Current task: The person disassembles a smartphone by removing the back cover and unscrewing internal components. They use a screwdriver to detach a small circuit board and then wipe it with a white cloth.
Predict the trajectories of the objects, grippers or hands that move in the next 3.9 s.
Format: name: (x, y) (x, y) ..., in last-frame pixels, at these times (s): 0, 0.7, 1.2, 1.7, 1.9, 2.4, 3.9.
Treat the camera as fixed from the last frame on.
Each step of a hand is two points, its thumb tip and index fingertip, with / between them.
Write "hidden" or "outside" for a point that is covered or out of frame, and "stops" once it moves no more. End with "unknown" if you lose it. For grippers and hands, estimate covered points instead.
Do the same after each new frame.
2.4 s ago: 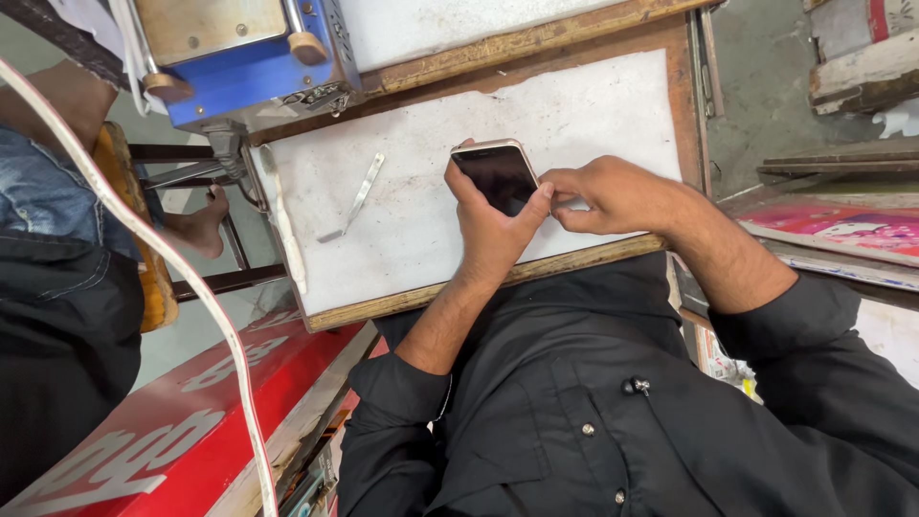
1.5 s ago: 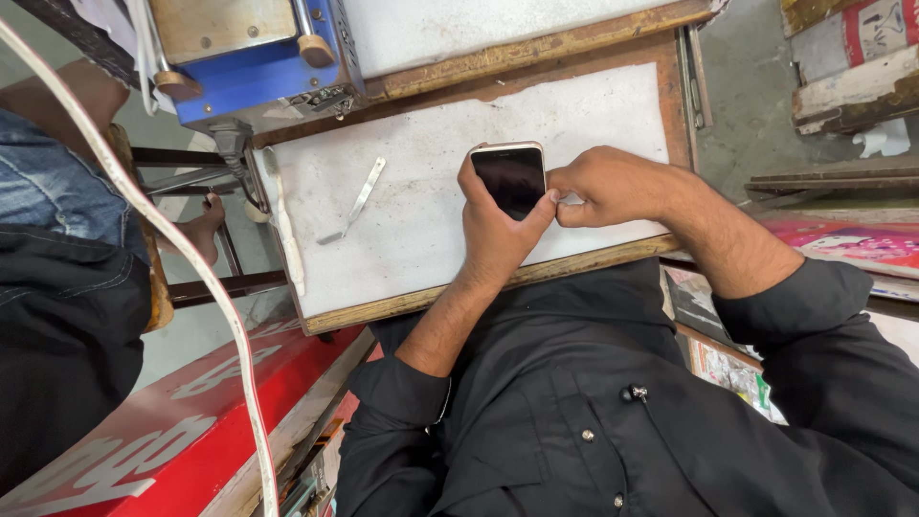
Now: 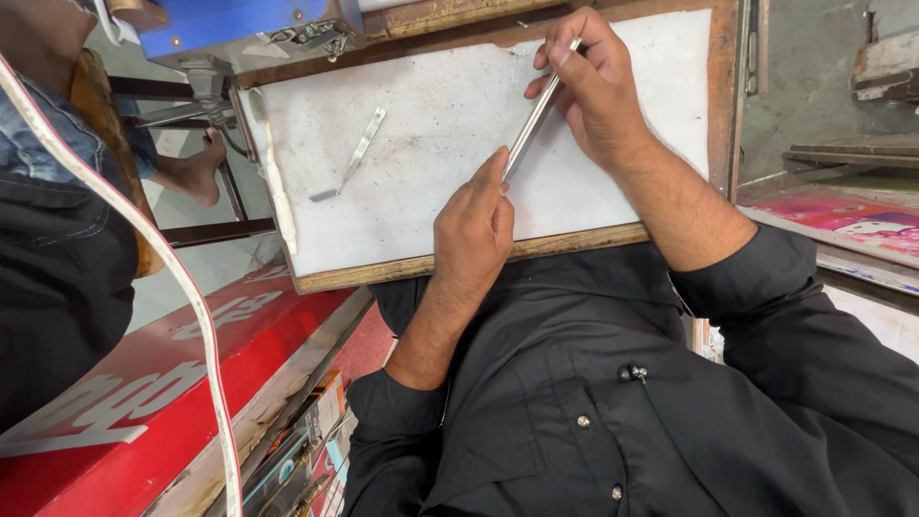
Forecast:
smartphone body with black screen: (540, 111) (545, 116) (561, 97) (551, 103) (545, 107) (535, 111) (518, 90)
gold phone back cover: (536, 111) (541, 113) (557, 95) (547, 102) (541, 104) (531, 110) (502, 85)
left hand: (498, 193)/(498, 147) (498, 192)/(501, 141) (517, 179)/(514, 125) (509, 179)/(508, 132) (509, 183)/(509, 134) (489, 179)/(493, 133) (484, 179)/(477, 124)
right hand: (557, 55)/(560, 55) (550, 72)/(561, 62) (594, 15)/(585, 29) (585, 20)/(570, 36) (571, 27)/(560, 42) (562, 28)/(553, 34) (498, 143)/(541, 9)

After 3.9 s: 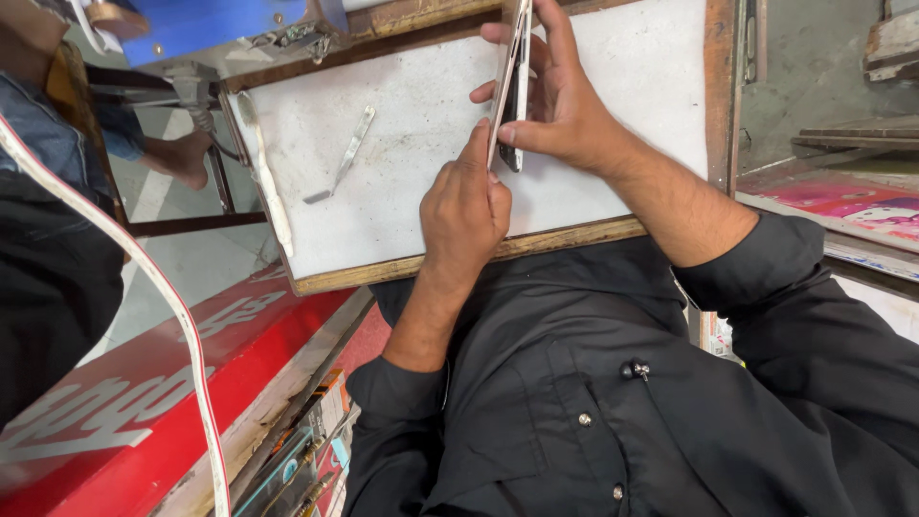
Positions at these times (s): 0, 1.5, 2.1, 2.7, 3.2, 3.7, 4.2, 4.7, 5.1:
smartphone body with black screen: (520, 83) (495, 88) (501, 80) (506, 85) (547, 59) (546, 64) (546, 65) (533, 86) (527, 82)
gold phone back cover: (504, 79) (476, 80) (478, 81) (473, 71) (488, 58) (463, 72) (393, 134) (389, 130) (386, 134)
black phone battery: hidden hidden hidden hidden (515, 100) (498, 105) (408, 180) (376, 162) (370, 165)
left hand: (488, 174)/(480, 120) (471, 117)/(456, 62) (472, 113)/(460, 64) (472, 111)/(460, 55) (498, 105)/(470, 43) (477, 121)/(436, 62) (368, 180)/(332, 118) (399, 189)/(369, 148) (559, 162)/(511, 100)
right hand: (501, 138)/outside (495, 155)/(502, 41) (483, 141)/(496, 56) (500, 141)/(499, 52) (560, 77)/(524, 6) (565, 58)/(523, 15) (551, 66)/outside (529, 75)/(543, 27) (521, 76)/(537, 25)

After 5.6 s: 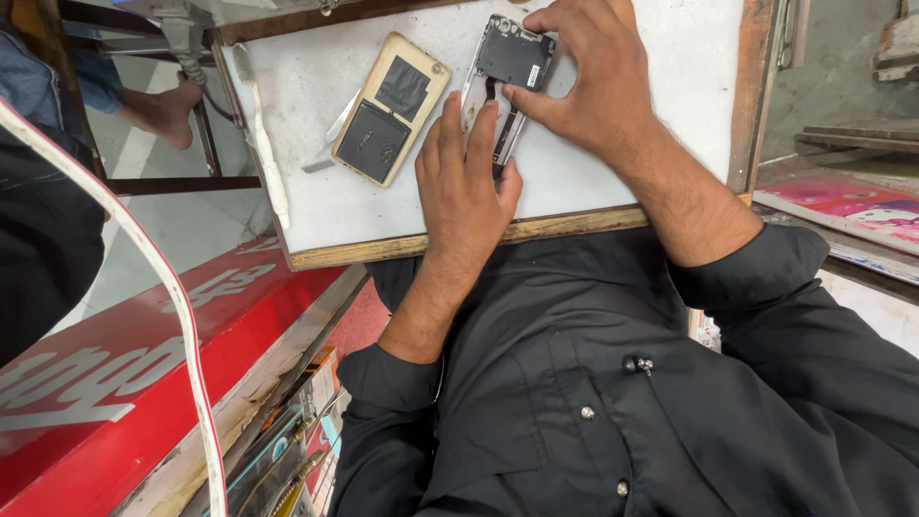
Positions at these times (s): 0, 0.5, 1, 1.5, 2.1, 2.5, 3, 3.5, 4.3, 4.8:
smartphone body with black screen: (504, 95) (503, 99) (508, 92) (510, 93) (507, 97) (516, 99) (509, 99) (517, 102) (560, 59) (556, 86)
left hand: (508, 163)/(488, 104) (510, 163)/(491, 108) (519, 159)/(491, 100) (502, 165)/(508, 112) (500, 165)/(515, 115) (500, 165)/(518, 115) (499, 163)/(510, 109) (511, 166)/(477, 116) (535, 102)/(512, 52) (556, 69)/outside
right hand: (514, 90)/(536, 33) (519, 89)/(538, 36) (522, 92)/outside (514, 96)/(520, 22) (525, 86)/(513, 62) (531, 94)/(528, 64) (524, 89)/(520, 55) (583, 33)/outside (613, 28)/outside (581, 17)/(518, 35)

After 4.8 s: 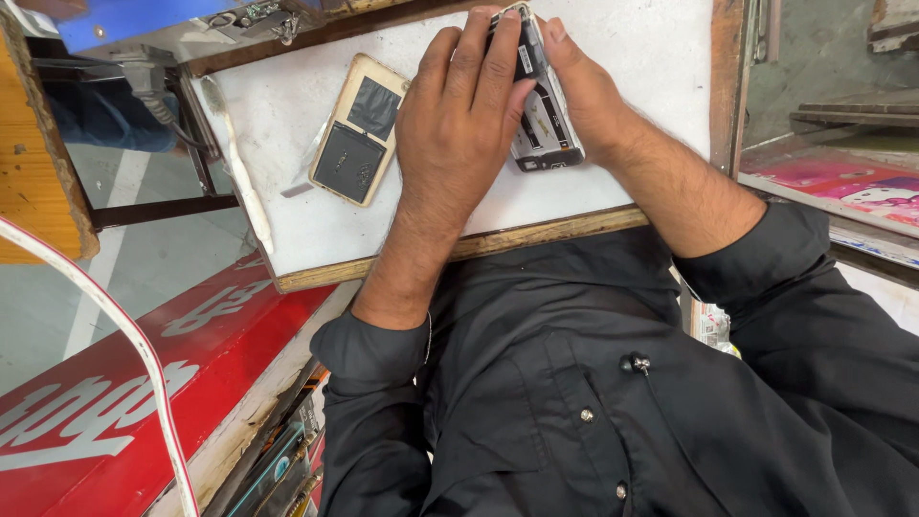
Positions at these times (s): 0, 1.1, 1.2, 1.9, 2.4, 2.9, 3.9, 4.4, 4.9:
smartphone body with black screen: (537, 95) (530, 56) (530, 56) (522, 116) stops
wooden tray with white foam lining: (467, 129) (467, 129) (467, 129) (467, 129) (485, 126) (469, 130) (476, 127) stops
left hand: (533, 82)/(510, 16) (503, 55)/(502, 14) (503, 51)/(503, 10) (268, 173)/(233, 140) (228, 132)/(243, 123) (219, 127)/(256, 138) (228, 159)/(252, 150) (218, 149)/(252, 139) (210, 113)/(255, 108)
right hand: (556, 26)/(496, 44) (526, 92)/(522, 5) (518, 93)/(519, 1) outside outside outside outside outside outside

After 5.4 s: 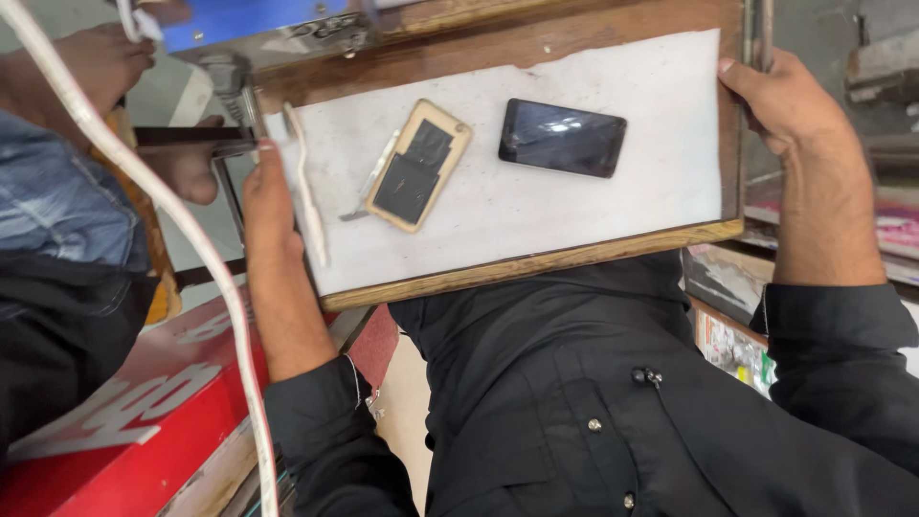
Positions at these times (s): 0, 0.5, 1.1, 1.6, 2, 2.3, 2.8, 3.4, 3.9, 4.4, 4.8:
wooden tray with white foam lining: (510, 162) (507, 153) (508, 158) (513, 166) (508, 154) (515, 158) (514, 153) (508, 129) (512, 135) (510, 131) (510, 125)
left hand: (262, 117)/(298, 128) (256, 121)/(290, 119) (257, 130)/(276, 125) (264, 133)/(290, 129) (262, 131)/(295, 129) (259, 131)/(290, 134) (265, 151)/(293, 146) (270, 150)/(296, 150) (269, 157)/(295, 149) (275, 168)/(298, 173) (270, 158)/(279, 151)
right hand: (705, 38)/(700, 35) (763, 3)/(694, 20) (735, 43)/(717, 11) (742, 27)/(729, 53) (732, 15)/(726, 23) outside/(726, 13) (768, 33)/(718, 43) (743, 39)/(719, 32) (764, 35)/(742, 51) (762, 73)/(766, 39) (778, 73)/(761, 40)

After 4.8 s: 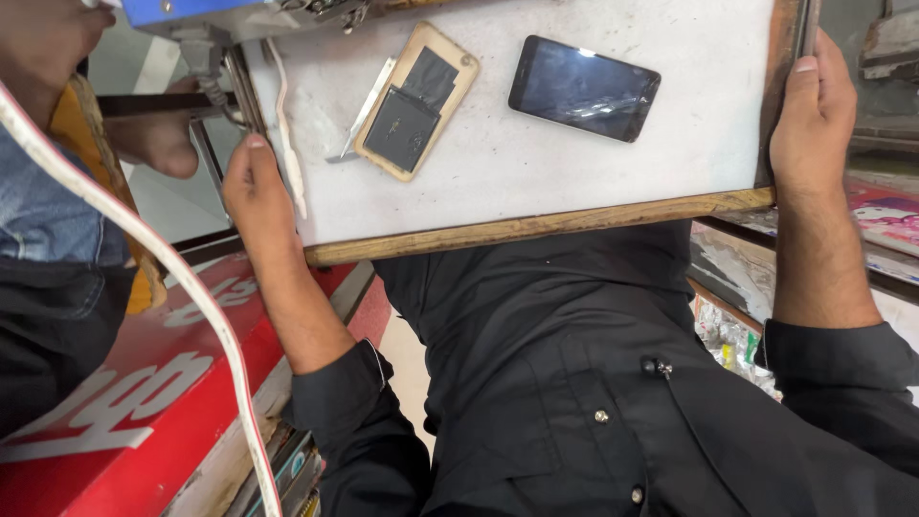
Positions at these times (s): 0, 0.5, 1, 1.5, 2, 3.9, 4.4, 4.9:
smartphone body with black screen: (584, 89) (584, 89) (607, 87) (571, 96) (544, 119) (550, 96) (539, 92) (539, 92)
left hand: (255, 137)/(264, 127) (481, 172)/(480, 154) (488, 167)/(489, 149) (513, 119)/(477, 68) (499, 116)/(476, 74) (539, 87)/(544, 53) (539, 211)/(542, 195) (522, 199)/(523, 184)
right hand: (810, 59)/(795, 20) (610, 140)/(623, 66) (654, 57)/(570, 66) (607, 75)/(550, 87) (686, 27)/(676, 62) (645, 23)/(637, 26) unknown

